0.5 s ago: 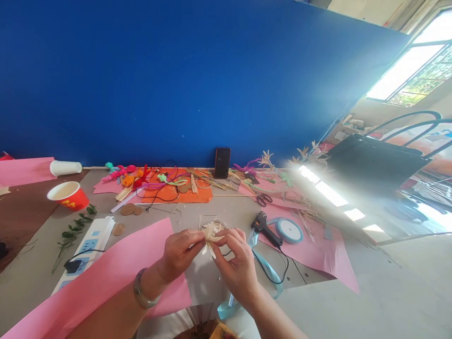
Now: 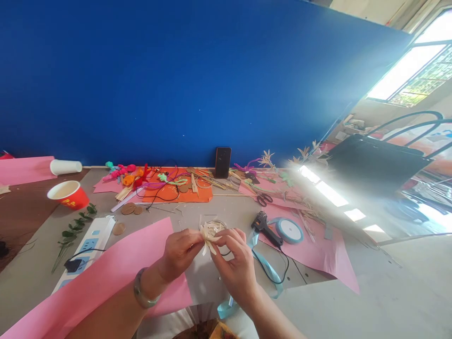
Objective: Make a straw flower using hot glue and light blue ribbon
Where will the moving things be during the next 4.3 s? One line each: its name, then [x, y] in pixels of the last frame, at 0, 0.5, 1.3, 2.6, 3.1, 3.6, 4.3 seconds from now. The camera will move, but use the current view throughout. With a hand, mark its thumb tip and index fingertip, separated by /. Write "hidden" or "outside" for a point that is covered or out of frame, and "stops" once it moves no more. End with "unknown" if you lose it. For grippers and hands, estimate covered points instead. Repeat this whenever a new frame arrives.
straw flower: [208, 238] [208, 238] [207, 237] [199, 212] [204, 209] stops
left hand: [202, 241]/[207, 239] [201, 242]/[208, 238] [201, 241]/[208, 238] [202, 218]/[200, 219] [208, 214]/[204, 217] [204, 216]/[202, 220] [206, 217]/[206, 217]
right hand: [214, 243]/[215, 251] [215, 246]/[212, 247] [212, 245]/[211, 246] [215, 223]/[203, 218] [216, 214]/[211, 208] [211, 217]/[208, 210] [210, 214]/[207, 211]

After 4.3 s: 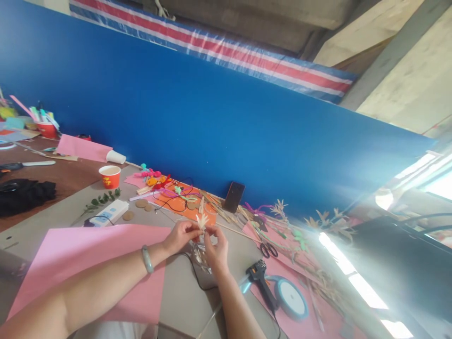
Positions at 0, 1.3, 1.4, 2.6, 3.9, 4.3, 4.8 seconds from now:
straw flower: [202, 223] [204, 223] [204, 223] [206, 225] [211, 225] [202, 228] [199, 230]
left hand: [203, 232]/[202, 234] [204, 231]/[203, 235] [203, 231]/[203, 236] [203, 230]/[203, 237] [203, 232]/[208, 227] [199, 220]/[200, 223] [199, 222]/[196, 225]
right hand: [207, 233]/[205, 229] [203, 233]/[201, 239] [203, 233]/[201, 239] [204, 235]/[206, 233] [213, 232]/[211, 234] [206, 234]/[203, 235] [205, 235]/[202, 236]

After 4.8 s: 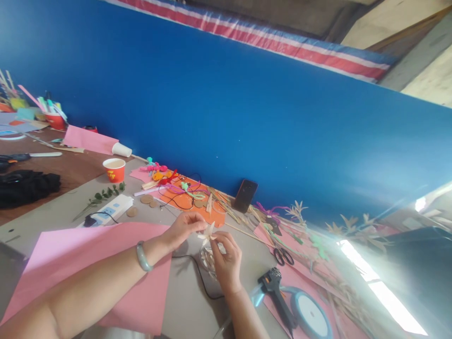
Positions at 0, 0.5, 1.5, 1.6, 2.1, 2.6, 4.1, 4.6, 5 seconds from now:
left hand: [207, 224]/[204, 228] [206, 223]/[202, 229] [207, 221]/[203, 230] [207, 223]/[205, 227] [208, 225]/[206, 229] [207, 225]/[201, 230] [210, 229]/[204, 233] [207, 221]/[205, 227] [214, 238]/[214, 234]

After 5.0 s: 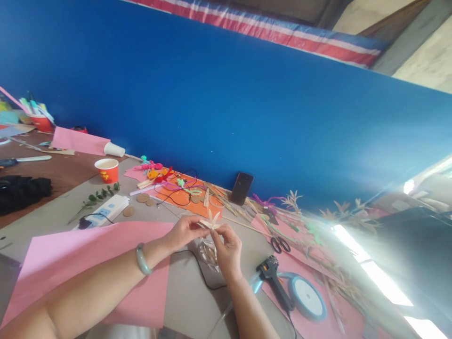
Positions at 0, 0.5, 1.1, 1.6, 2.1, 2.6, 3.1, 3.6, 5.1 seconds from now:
left hand: [211, 232]/[211, 228] [210, 231]/[210, 230] [211, 233]/[206, 231] [209, 230]/[205, 233] [207, 231]/[206, 234] [206, 229]/[204, 232] [207, 235]/[208, 238] [205, 232]/[206, 234] [202, 226]/[202, 229]

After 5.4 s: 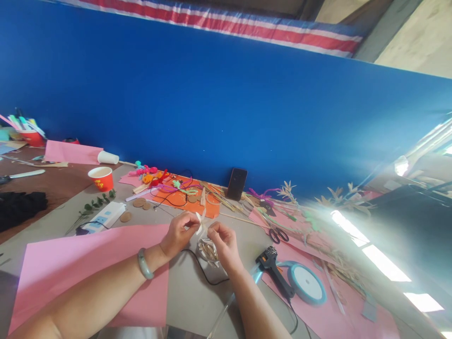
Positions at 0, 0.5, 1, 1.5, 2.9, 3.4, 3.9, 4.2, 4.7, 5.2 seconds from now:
straw flower: [201, 223] [201, 224] [201, 227] [202, 223] [199, 224] [199, 222] [197, 218] [196, 217] [196, 214] [198, 213]
right hand: [209, 229]/[212, 239] [204, 228]/[206, 238] [198, 234]/[203, 245] [217, 223]/[217, 235] [207, 230]/[207, 239] [208, 232]/[210, 241] [211, 227]/[212, 239] [219, 228]/[216, 230] [220, 221]/[216, 233] [214, 225]/[215, 230]

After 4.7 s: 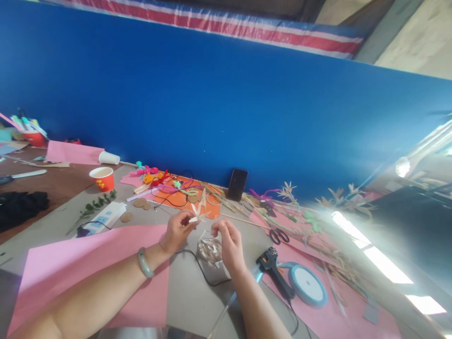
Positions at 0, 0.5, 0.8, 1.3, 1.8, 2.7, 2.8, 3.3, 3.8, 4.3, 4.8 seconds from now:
straw flower: [196, 215] [199, 213] [201, 216] [211, 214] [207, 217] [203, 216] [204, 216] [204, 217] [201, 221] [203, 228] [202, 232]
left hand: [199, 220]/[195, 221] [200, 221]/[197, 223] [204, 223]/[202, 227] [202, 222]/[203, 223] [205, 227]/[205, 227] [203, 224]/[203, 230] [202, 223]/[204, 231] [204, 225]/[204, 230] [203, 226]/[201, 230] [203, 229]/[200, 231] [205, 232]/[203, 234]
right hand: [220, 222]/[216, 233] [214, 226]/[216, 231] [204, 230]/[204, 229] [208, 227]/[206, 230] [205, 228]/[205, 233] [202, 230]/[201, 235] [203, 229]/[201, 235] [202, 230]/[200, 236] [204, 231]/[202, 230] [213, 226]/[212, 232] [213, 226]/[213, 234]

